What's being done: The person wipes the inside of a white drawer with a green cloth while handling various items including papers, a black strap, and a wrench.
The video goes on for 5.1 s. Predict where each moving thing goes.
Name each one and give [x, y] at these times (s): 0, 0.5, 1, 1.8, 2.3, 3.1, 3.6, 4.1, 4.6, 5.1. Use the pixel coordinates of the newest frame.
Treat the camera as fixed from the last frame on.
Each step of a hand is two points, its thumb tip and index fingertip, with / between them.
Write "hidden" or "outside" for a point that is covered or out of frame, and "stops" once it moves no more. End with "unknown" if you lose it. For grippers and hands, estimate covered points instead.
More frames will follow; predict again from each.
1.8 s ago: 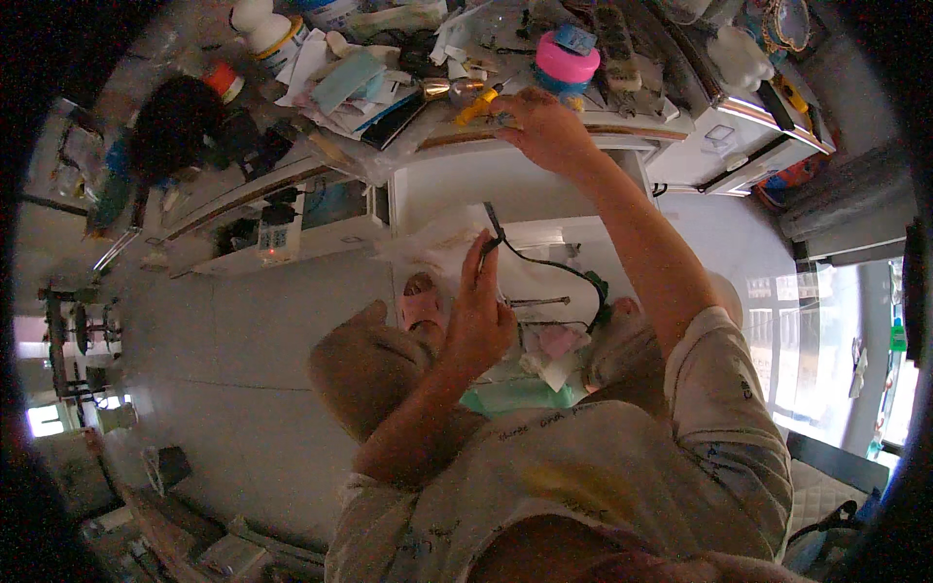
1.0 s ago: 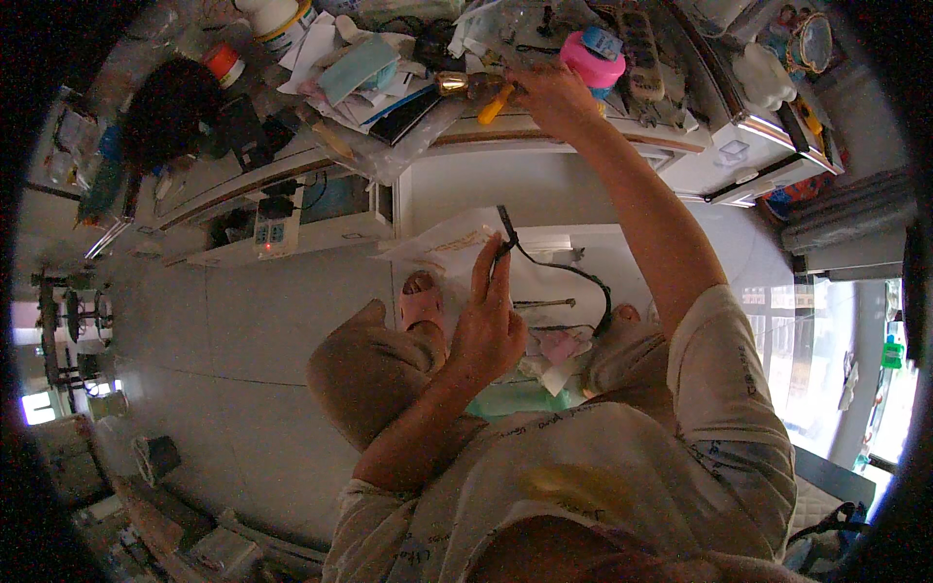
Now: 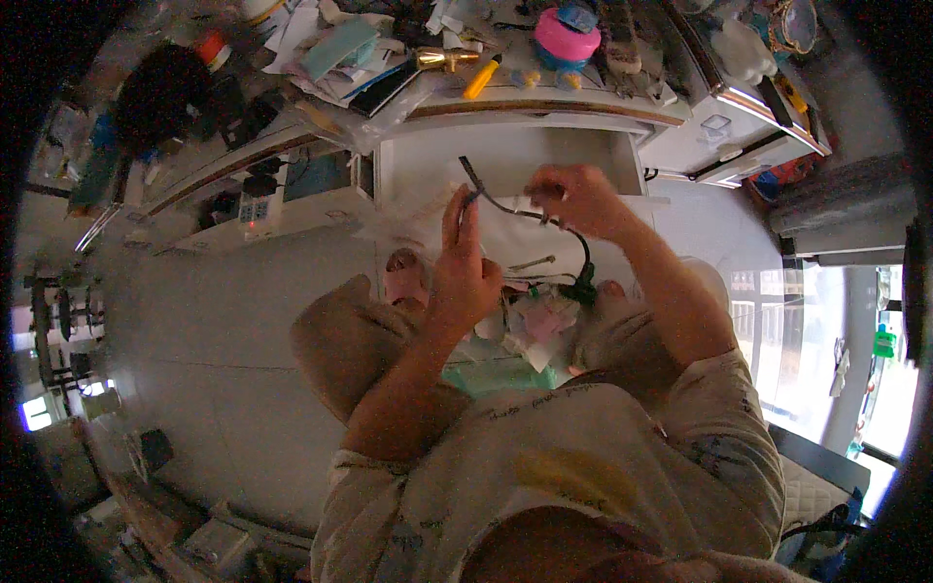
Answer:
clear plastic bag with black strap: [426, 213] [422, 208] [446, 208] [406, 212] [405, 205] [414, 214] [438, 211] [448, 209] [411, 210] [402, 208]
brass nozzle: [442, 60] [442, 60] [442, 60] [442, 60] [441, 58] [507, 247] hidden hidden hidden hidden
left hand: [481, 258]/[472, 197] [479, 253]/[468, 194] [496, 258]/[491, 198] [464, 258]/[446, 198] [460, 256]/[443, 196] [471, 264]/[453, 202] [490, 277]/[484, 215] [488, 280]/[485, 220] [464, 261]/[451, 205] [458, 256]/[438, 199]
right hand: [538, 195]/[531, 189] [511, 271]/[504, 251] [472, 269]/[468, 263] [481, 76]/[470, 60] [467, 59]/[457, 39] [530, 249]/[533, 258] [445, 264]/[451, 257] [439, 273]/[442, 267] [511, 252]/[501, 248] [494, 88]/[473, 75]

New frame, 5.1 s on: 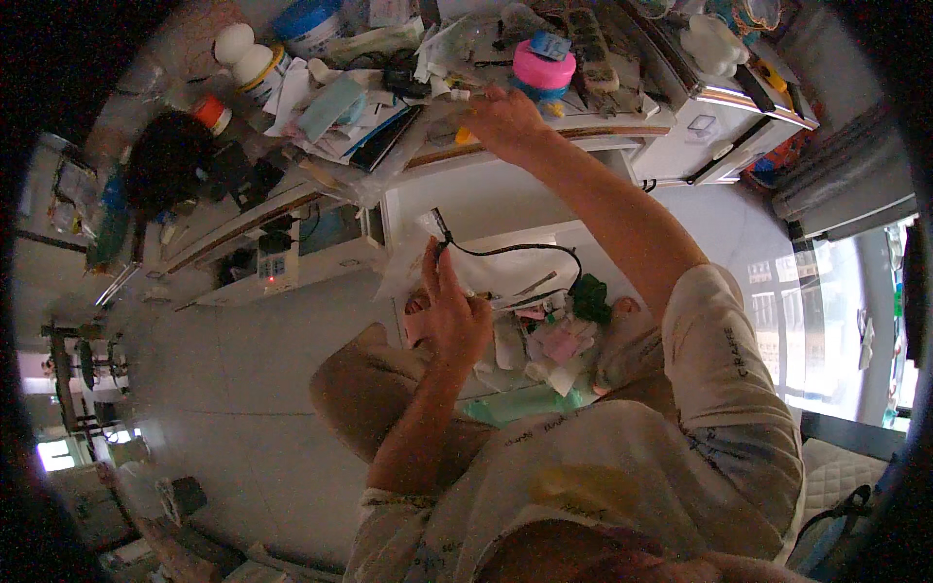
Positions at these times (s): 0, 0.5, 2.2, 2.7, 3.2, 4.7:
clear plastic bag with black strap: [411, 255] [413, 260] [446, 254] [446, 240] [442, 240] [449, 236]
yellow-handled screwdriver: [465, 134] [460, 92] hidden hidden hidden hidden
left hand: [469, 294]/[444, 243] [473, 295]/[446, 244] [507, 288]/[492, 239] [498, 278]/[484, 232] stops
right hand: [484, 128]/[463, 117] [492, 99]/[486, 86] [571, 185]/[568, 184] [591, 105]/[591, 92] [550, 95]/[562, 64] [575, 85]/[578, 81]

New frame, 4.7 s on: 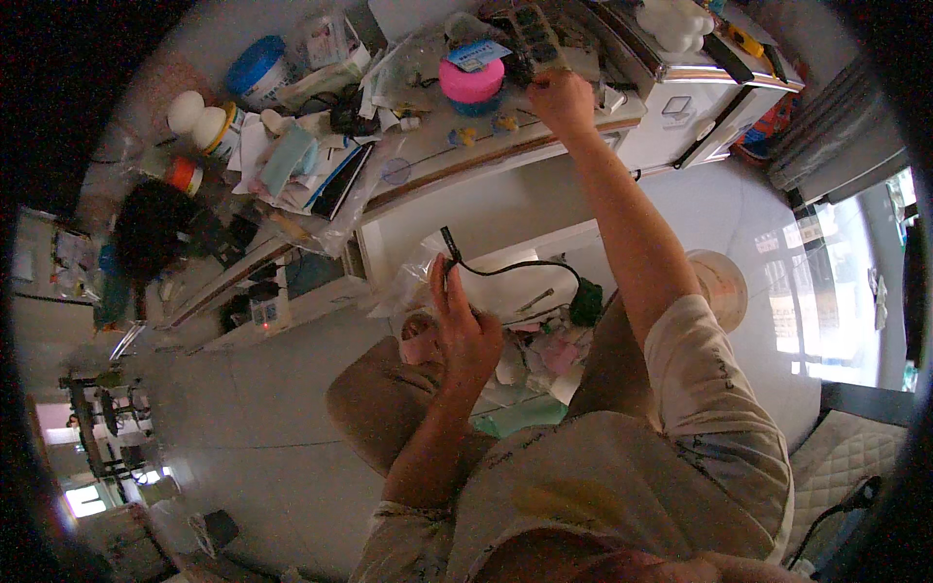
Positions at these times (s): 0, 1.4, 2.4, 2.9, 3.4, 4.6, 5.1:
clear plastic bag with black strap: [415, 274] [415, 275] [422, 273] [419, 283] [414, 286] [422, 306] [441, 299]
metal wrench: hidden hidden hidden [591, 88] [504, 295] [514, 318] hidden
left hand: [473, 312]/[455, 264] [472, 312]/[453, 264] [479, 307]/[460, 258] [476, 303]/[454, 258] [464, 315]/[440, 273] [482, 356]/[452, 310] [497, 348]/[473, 298]
right hand: [531, 89]/[535, 83] [554, 107]/[559, 103] [574, 111]/[568, 95] [625, 105]/[611, 84] [541, 281]/[527, 280] [555, 299]/[538, 298] [510, 330]/[507, 328]

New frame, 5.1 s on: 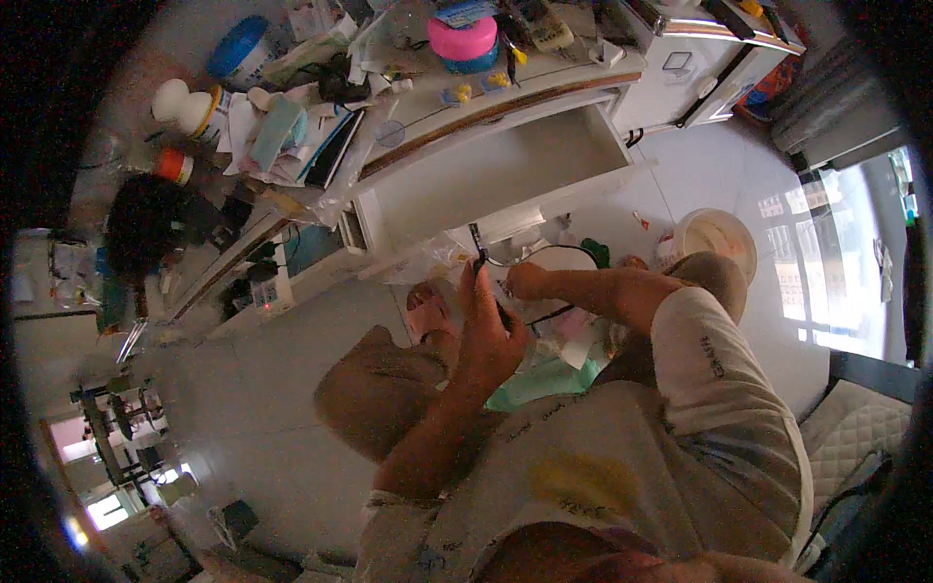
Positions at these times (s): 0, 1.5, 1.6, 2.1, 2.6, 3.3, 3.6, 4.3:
clear plastic bag with black strap: [446, 262] [439, 239] [438, 238] [434, 238] [427, 244] [418, 252] [420, 247] [425, 241]
left hand: [507, 311]/[479, 260] [505, 284]/[471, 235] [505, 283]/[472, 234] [499, 279]/[462, 233] unknown
right hand: [518, 294]/[515, 293] [525, 68]/[506, 48] [523, 67]/[513, 50] [546, 186]/[541, 179] [518, 275]/[510, 271] [506, 249]/[509, 244] [532, 80]/[509, 67] [533, 57]/[531, 52]

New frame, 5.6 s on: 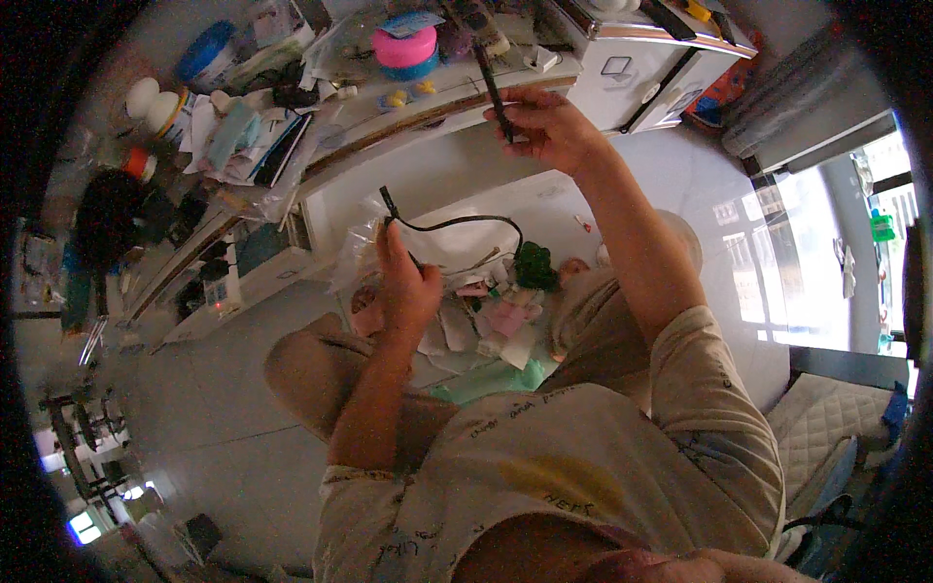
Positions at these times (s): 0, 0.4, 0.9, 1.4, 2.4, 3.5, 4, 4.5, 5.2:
black pen-like tool: [493, 92] [388, 110] [354, 102] stops
right hand: [510, 111]/[495, 98] [406, 128]/[397, 118] [358, 131]/[352, 113] [482, 88]/[479, 81] [458, 266]/[453, 264] outside [513, 27]/[511, 9] [407, 73]/[424, 20] [417, 65]/[428, 22]

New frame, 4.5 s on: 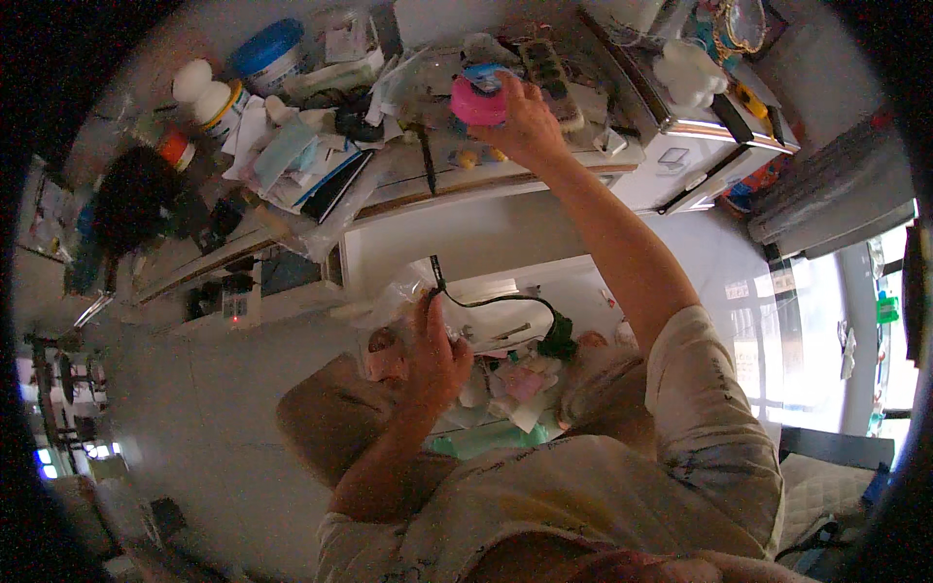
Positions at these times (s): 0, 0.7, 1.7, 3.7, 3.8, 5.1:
clear plastic bag with black strap: [407, 291] [389, 299] [382, 304] [387, 299] [387, 300] [450, 310]
left hand: [455, 340]/[436, 295] [438, 350]/[414, 305] [435, 353]/[405, 312] [443, 338]/[416, 296] [443, 335]/[416, 295] [435, 321]/[429, 320]
right hand: [478, 130]/[504, 77] [488, 124]/[507, 79] [408, 127]/[395, 99] [350, 213]/[344, 193] [362, 223]/[357, 202] [517, 259]/[514, 243]

